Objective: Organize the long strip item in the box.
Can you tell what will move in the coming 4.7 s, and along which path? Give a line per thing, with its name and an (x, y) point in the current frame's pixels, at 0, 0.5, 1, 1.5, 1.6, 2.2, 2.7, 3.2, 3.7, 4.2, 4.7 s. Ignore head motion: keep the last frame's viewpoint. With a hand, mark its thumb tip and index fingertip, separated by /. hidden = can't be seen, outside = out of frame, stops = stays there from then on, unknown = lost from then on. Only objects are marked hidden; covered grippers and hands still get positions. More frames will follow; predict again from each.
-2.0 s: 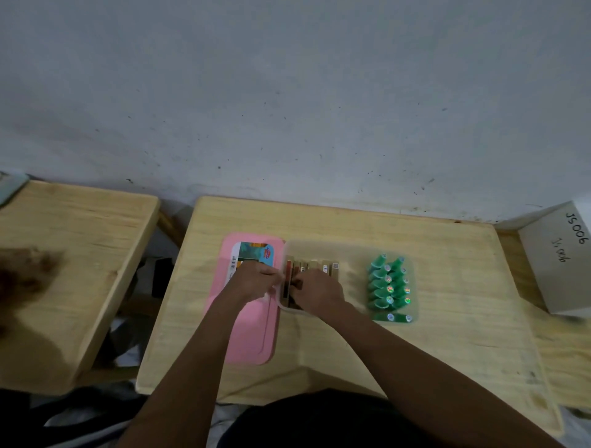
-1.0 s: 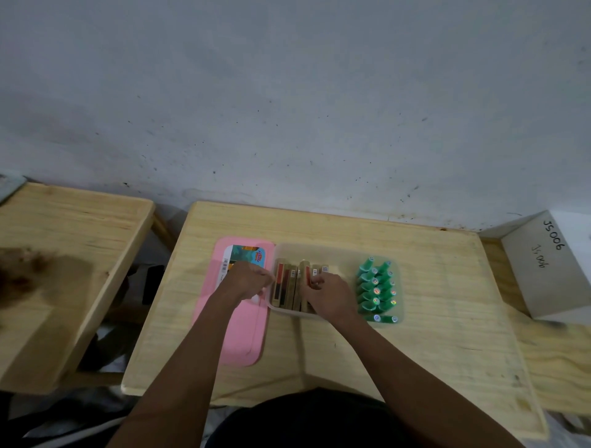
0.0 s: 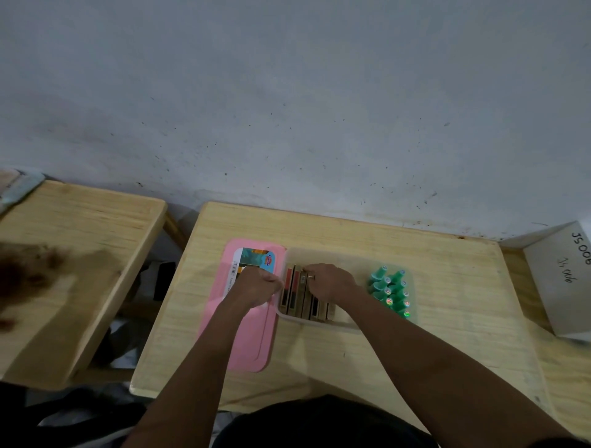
right hand: (309, 277)/(303, 268) (306, 271)/(309, 271) (309, 273)/(311, 266) (319, 270)/(312, 270) (321, 268)/(310, 270) (317, 270)/(319, 262) (304, 271)/(304, 266) (310, 278)/(314, 269) (308, 276)/(314, 273) (310, 274)/(308, 268) (314, 289)/(317, 288)

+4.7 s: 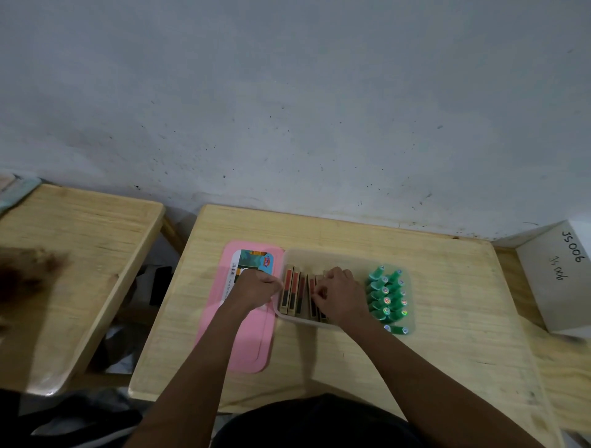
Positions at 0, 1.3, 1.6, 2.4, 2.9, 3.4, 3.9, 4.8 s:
slim gold and red carton: hidden (334, 279) (331, 281) (318, 285) (308, 293) stops
right hand: (313, 290)/(316, 289) (332, 294)/(340, 296) (330, 286)/(329, 306) (321, 279)/(317, 292) (308, 289)/(310, 303) (322, 296)/(329, 293) (325, 296)/(331, 314) (319, 289)/(316, 289)

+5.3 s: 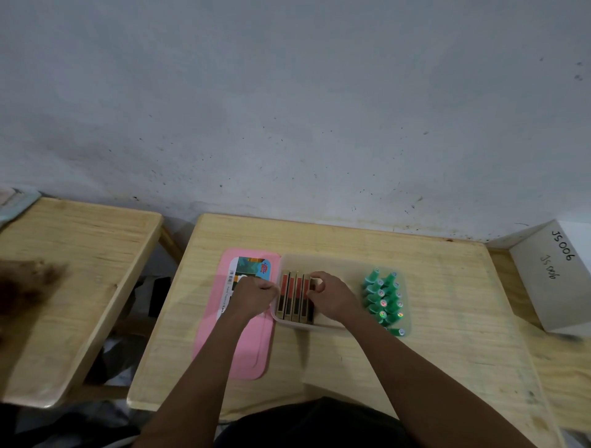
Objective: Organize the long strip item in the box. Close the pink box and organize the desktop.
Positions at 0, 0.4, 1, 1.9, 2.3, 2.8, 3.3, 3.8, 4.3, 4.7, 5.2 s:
pink lid with picture sticker: (240, 315) (240, 315) (240, 315) (238, 315) (233, 239) (322, 271) (344, 293) (338, 292) (339, 292) (340, 299) (340, 299)
left hand: (273, 289)/(274, 291) (274, 289)/(275, 290) (274, 286)/(272, 291) (214, 298)/(212, 301) (214, 241)/(212, 245) (264, 261)/(245, 251) (278, 281)/(272, 289) (280, 288)/(273, 296) (280, 291)/(273, 290) (282, 303)/(273, 290) (282, 296)/(277, 284)
right hand: (309, 288)/(309, 274) (309, 280)/(306, 271) (312, 290)/(309, 287) (313, 330)/(311, 330) (320, 290)/(316, 288) (376, 280)/(372, 270) (391, 274)/(404, 269) (391, 280)/(394, 278) (396, 289)/(405, 276) (394, 300)/(402, 287) (403, 296)/(400, 293)

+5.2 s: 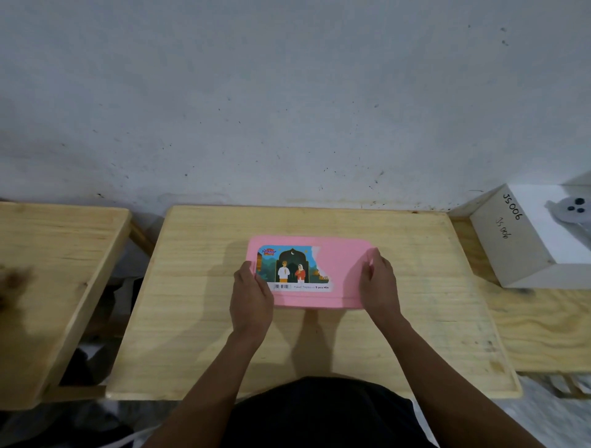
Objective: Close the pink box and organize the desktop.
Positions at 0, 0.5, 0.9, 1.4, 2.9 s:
pink lid with picture sticker: (310, 272) (310, 269) (309, 270) (311, 269) (317, 245)
left hand: (254, 275)/(249, 264) (255, 270)/(252, 259) (269, 270)/(261, 251) (285, 256)/(272, 234) (258, 234)/(264, 251)
right hand: (370, 264)/(367, 263) (369, 258)/(367, 252) (342, 255)/(347, 237) (340, 252)/(347, 234) (374, 240)/(366, 226)

